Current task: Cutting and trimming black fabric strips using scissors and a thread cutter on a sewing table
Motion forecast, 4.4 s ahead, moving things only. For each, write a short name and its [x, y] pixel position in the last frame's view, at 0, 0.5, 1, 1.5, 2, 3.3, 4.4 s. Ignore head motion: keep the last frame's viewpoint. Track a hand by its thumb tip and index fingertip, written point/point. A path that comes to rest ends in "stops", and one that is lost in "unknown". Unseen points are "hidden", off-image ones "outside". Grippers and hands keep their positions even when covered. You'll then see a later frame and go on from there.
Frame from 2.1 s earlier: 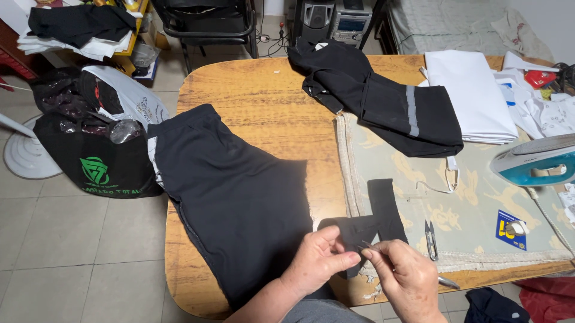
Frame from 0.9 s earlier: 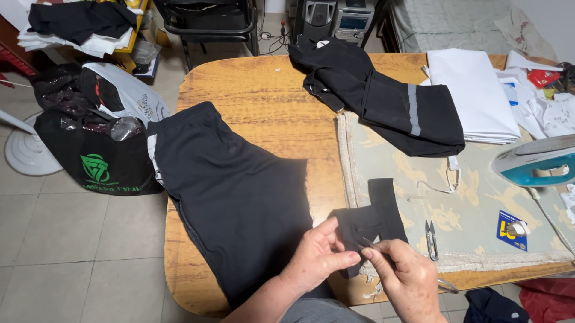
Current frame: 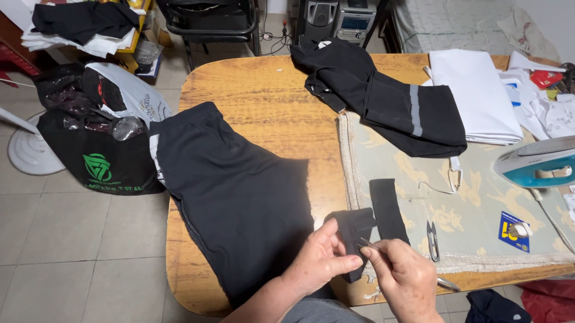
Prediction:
wide black fabric piece: [352, 231] [350, 225] [349, 223] [351, 223] [353, 225] [352, 229] [350, 245]
silver metal scissors: [370, 245] [368, 244] [365, 246] [367, 245] [365, 241] [398, 273] [364, 251]
left hand: [361, 261]/[349, 242] [359, 258]/[348, 233] [356, 254]/[345, 227] [356, 257]/[342, 222] [359, 260]/[346, 232] [345, 226]/[325, 242] [345, 226]/[326, 244]
right hand: [368, 248]/[375, 253] [367, 247]/[376, 254] [364, 249]/[375, 255] [365, 245]/[375, 250] [365, 243]/[375, 249] [372, 273]/[359, 260] [365, 256]/[368, 271]

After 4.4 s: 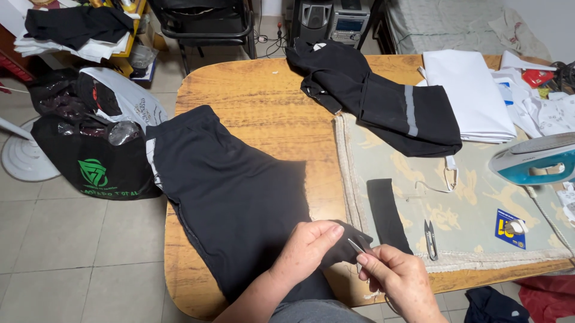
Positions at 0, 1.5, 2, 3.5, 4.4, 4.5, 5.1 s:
left hand: [341, 227]/[322, 246] [338, 235]/[336, 244] [343, 238]/[327, 251] [341, 231]/[324, 249] [349, 247]/[319, 252] [349, 248]/[319, 252] [353, 248]/[327, 258]
right hand: [362, 257]/[364, 272] [356, 251]/[350, 255] [355, 249]/[358, 266] [364, 251]/[368, 267] [357, 255]/[361, 269] [356, 255]/[359, 268] [363, 252]/[363, 261]

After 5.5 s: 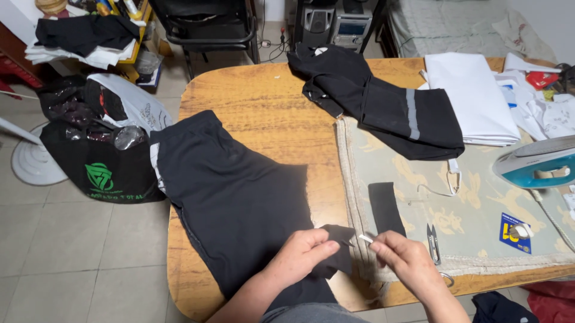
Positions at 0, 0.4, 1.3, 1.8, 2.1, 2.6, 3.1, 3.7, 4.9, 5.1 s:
wide black fabric piece: [340, 249] [346, 243] [365, 242] [362, 253] [367, 255] [368, 252] [367, 259] [368, 249] [361, 243] [362, 238]
silver metal scissors: [374, 242] [414, 237] stops
left hand: [339, 247]/[314, 255] [340, 232]/[320, 245] [350, 234]/[351, 234] [351, 234]/[351, 238] [357, 250]/[353, 254] [360, 250]/[353, 256] [362, 254]/[352, 261] [360, 241]/[349, 245] [335, 221]/[338, 239] [354, 232]/[350, 232]
right hand: [370, 245]/[370, 251] [374, 226]/[368, 221] [363, 250]/[360, 241] [372, 243]/[365, 226] [365, 251]/[369, 259] [367, 246]/[365, 258] [368, 258]/[354, 246] [352, 261]/[364, 264] [374, 243]/[367, 235] [364, 249]/[358, 235]

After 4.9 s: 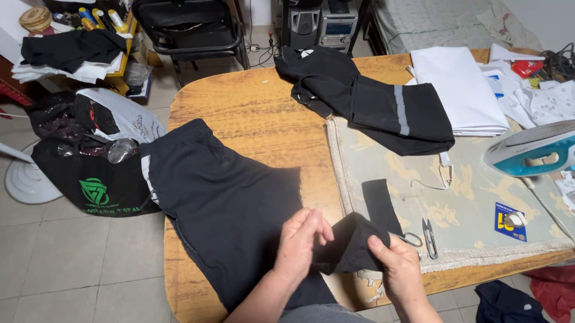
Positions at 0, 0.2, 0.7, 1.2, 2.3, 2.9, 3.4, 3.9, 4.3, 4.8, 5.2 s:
wide black fabric piece: [354, 244] [354, 240] [335, 273] [326, 275] [346, 266] [343, 294] [342, 281] [320, 274] [296, 286] [275, 295] [270, 267]
left hand: [325, 225]/[329, 243] [345, 234]/[341, 235] [352, 244]/[348, 248] [345, 258]/[336, 240] [317, 256]/[315, 242] [299, 291]/[306, 277] [306, 289]/[303, 300] [281, 261]/[273, 268] [246, 278]/[251, 281] [223, 271]/[230, 283] [244, 248]/[233, 248]
right hand: [367, 244]/[359, 236] [357, 251]/[350, 237] [351, 253]/[351, 220] [358, 258]/[344, 242] [401, 245]/[406, 253] [374, 289]/[368, 286] [385, 270]/[374, 273] [366, 254]/[361, 264] [343, 264]/[346, 268] [326, 297]/[331, 298] [309, 268]/[306, 259]

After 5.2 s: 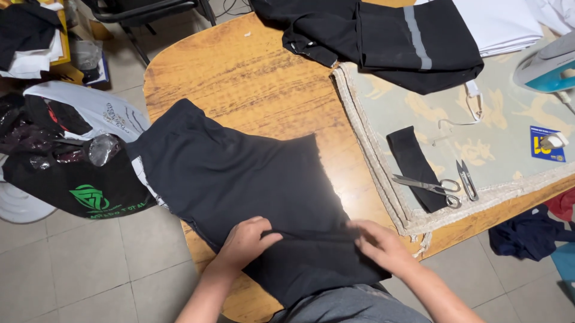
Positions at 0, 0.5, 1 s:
left hand: [281, 239]/[269, 240] [276, 237]/[266, 232] [277, 233]/[267, 220]
right hand: [357, 245]/[351, 236] [348, 235]/[348, 231] [339, 234]/[357, 235]

